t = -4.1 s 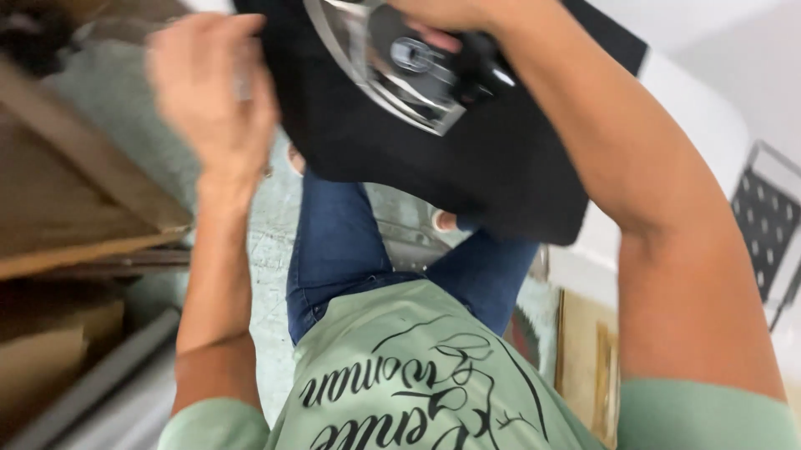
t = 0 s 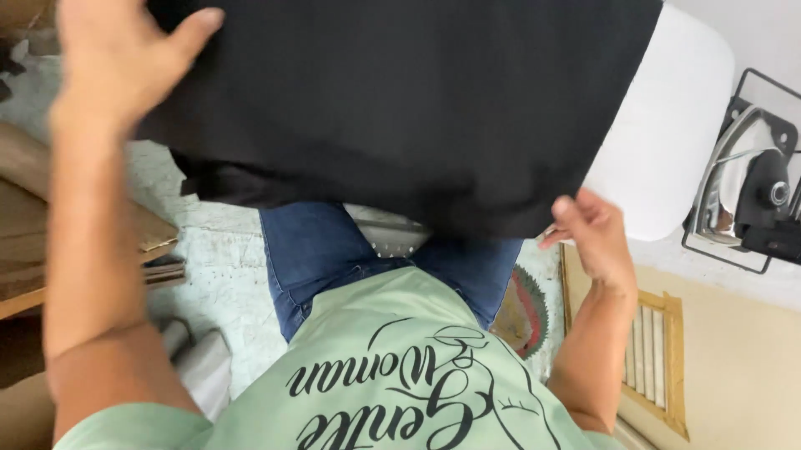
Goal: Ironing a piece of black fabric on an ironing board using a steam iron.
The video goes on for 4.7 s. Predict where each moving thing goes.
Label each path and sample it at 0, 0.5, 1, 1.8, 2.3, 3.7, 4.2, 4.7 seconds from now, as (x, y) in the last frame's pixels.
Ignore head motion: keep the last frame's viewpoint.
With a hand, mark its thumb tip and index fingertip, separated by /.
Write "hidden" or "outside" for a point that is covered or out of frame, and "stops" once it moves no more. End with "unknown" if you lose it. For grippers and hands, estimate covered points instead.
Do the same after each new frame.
chrome steam iron with black handle: (758, 194) (758, 194) (758, 194) (758, 194) (758, 194) (754, 191) (800, 203) (668, 183)
black fabric: (394, 110) (391, 99) (392, 83) (378, 71) stops
right hand: (549, 204)/(560, 222) (589, 88)/(592, 91) (567, 156)/(572, 159) (534, 230)/(530, 243) (598, 132)/(611, 124) outside outside (679, 154)/(713, 154)

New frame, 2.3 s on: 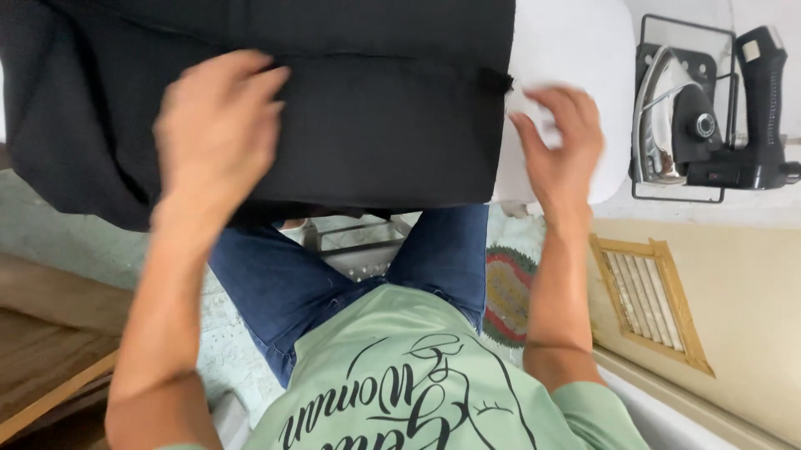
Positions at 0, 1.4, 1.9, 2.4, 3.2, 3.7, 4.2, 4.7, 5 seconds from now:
chrome steam iron with black handle: (701, 122) (698, 122) (740, 124) (599, 141) (546, 103) (554, 121) (548, 115) (524, 97) (532, 101)
left hand: (263, 100)/(273, 73) (498, 122)/(499, 90) (489, 125)/(492, 93) (473, 126)/(478, 98) (449, 122)/(438, 81) (424, 117)/(407, 80) (403, 112)/(391, 78) (341, 99)/(322, 63) (286, 91)/(267, 57)
right hand: (515, 112)/(524, 100) (734, 46)/(747, 90) (770, 50)/(782, 76) (595, 113)/(629, 104) (522, 63)/(580, 57) (537, 109)/(574, 74) (540, 77)/(580, 70) (506, 56)/(549, 54) (523, 68)/(555, 54)

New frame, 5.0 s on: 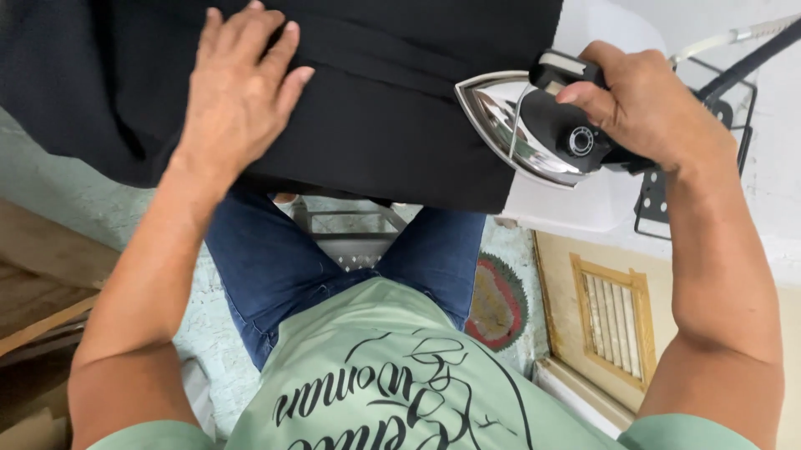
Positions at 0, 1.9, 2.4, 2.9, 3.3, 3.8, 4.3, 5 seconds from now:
chrome steam iron with black handle: (557, 127) (511, 116) (514, 121) (506, 115) (455, 96) (457, 100) (425, 93) (406, 73)
left hand: (310, 72)/(295, 32) (222, 39)/(227, 44) (359, 65)/(387, 66) (354, 61)/(346, 81) (310, 55)/(317, 54) (267, 53)/(280, 68) (258, 51)/(274, 76) (250, 45)/(268, 44)
right hand: (559, 95)/(590, 85) (505, 45)/(548, 65) (510, 59)/(556, 80) (500, 62)/(531, 35) (438, 32)/(489, 40) (441, 44)/(495, 54) (396, 39)/(448, 39) (367, 7)/(425, 2)

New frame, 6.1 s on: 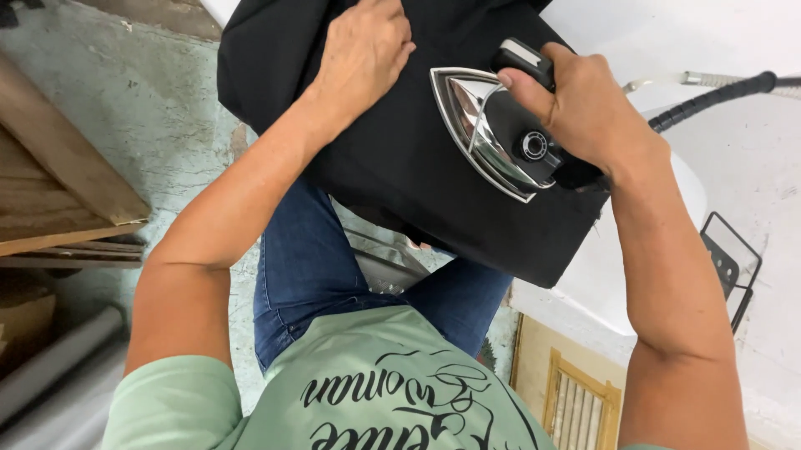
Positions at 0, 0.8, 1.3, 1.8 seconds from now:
right hand: (507, 71)/(552, 96) (500, 49)/(536, 81) (499, 46)/(540, 79) (511, 66)/(552, 102)

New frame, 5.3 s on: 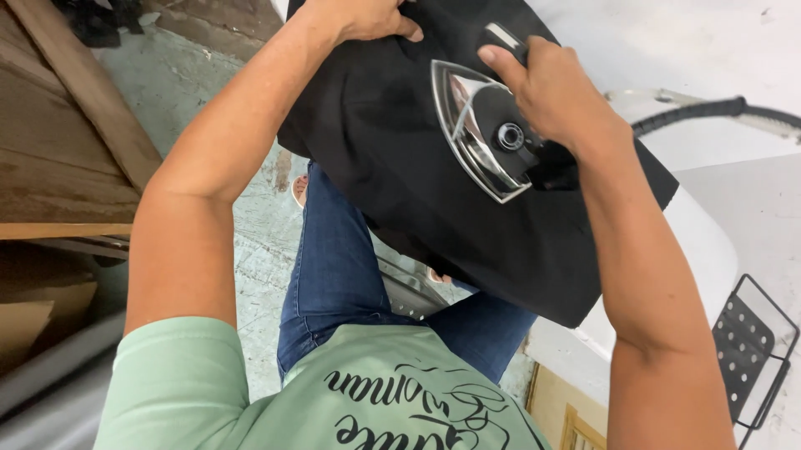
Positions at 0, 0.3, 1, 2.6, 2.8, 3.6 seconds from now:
chrome steam iron with black handle: (498, 127) (502, 141) (477, 110) hidden (462, 92) (458, 81)
black fabric: hidden (444, 166) (452, 173) hidden (470, 172) (469, 157)
right hand: (489, 47)/(529, 89) (493, 63)/(534, 101) (461, 23)/(500, 68) unknown

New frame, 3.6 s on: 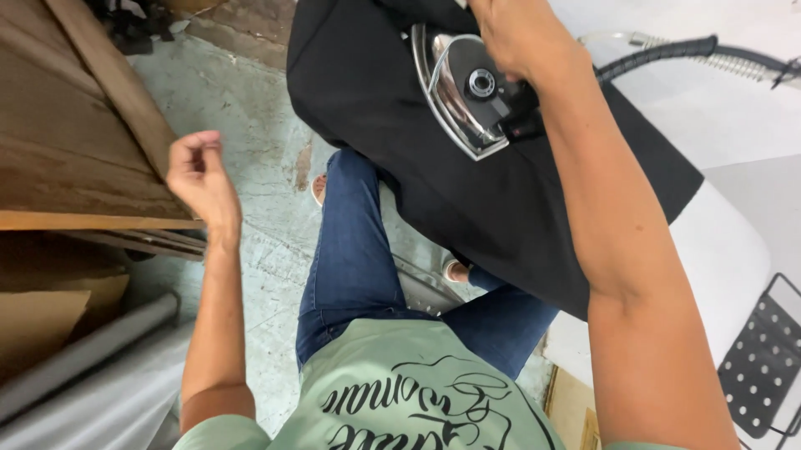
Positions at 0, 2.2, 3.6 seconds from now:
chrome steam iron with black handle: (476, 82) (571, 171) (646, 267)
left hand: (211, 142)/(216, 135) (379, 216)/(396, 216) (514, 204)/(523, 182)
right hand: (520, 52)/(485, 9) (582, 100)/(589, 90) (671, 222)/(687, 264)

